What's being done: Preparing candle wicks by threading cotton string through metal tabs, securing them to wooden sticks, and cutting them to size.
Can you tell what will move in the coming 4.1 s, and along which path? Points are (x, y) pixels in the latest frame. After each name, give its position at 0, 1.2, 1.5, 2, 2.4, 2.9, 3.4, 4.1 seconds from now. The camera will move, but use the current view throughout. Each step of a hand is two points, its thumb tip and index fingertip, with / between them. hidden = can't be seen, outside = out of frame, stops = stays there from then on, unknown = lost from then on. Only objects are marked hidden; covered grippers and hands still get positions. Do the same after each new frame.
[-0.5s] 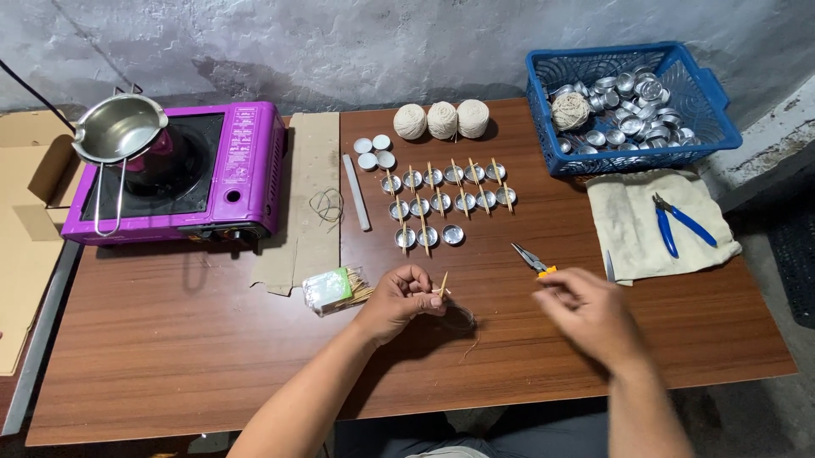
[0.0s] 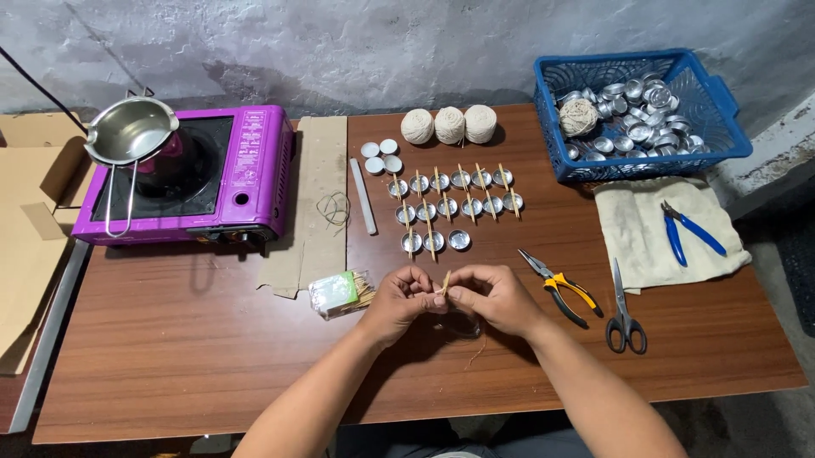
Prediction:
left hand: (446, 298)/(429, 287) (451, 301)/(432, 292) (451, 299)/(430, 292) (451, 301)/(455, 299) (448, 299)/(448, 297) (450, 297)/(447, 299) (451, 299)/(449, 300) (446, 296)/(445, 284)
right hand: (449, 293)/(444, 287) (451, 297)/(447, 293) (460, 286)/(454, 274) (459, 285)/(450, 287) (459, 283)/(452, 277) (460, 278)/(455, 283) (460, 279)/(456, 285) (450, 287)/(448, 282)

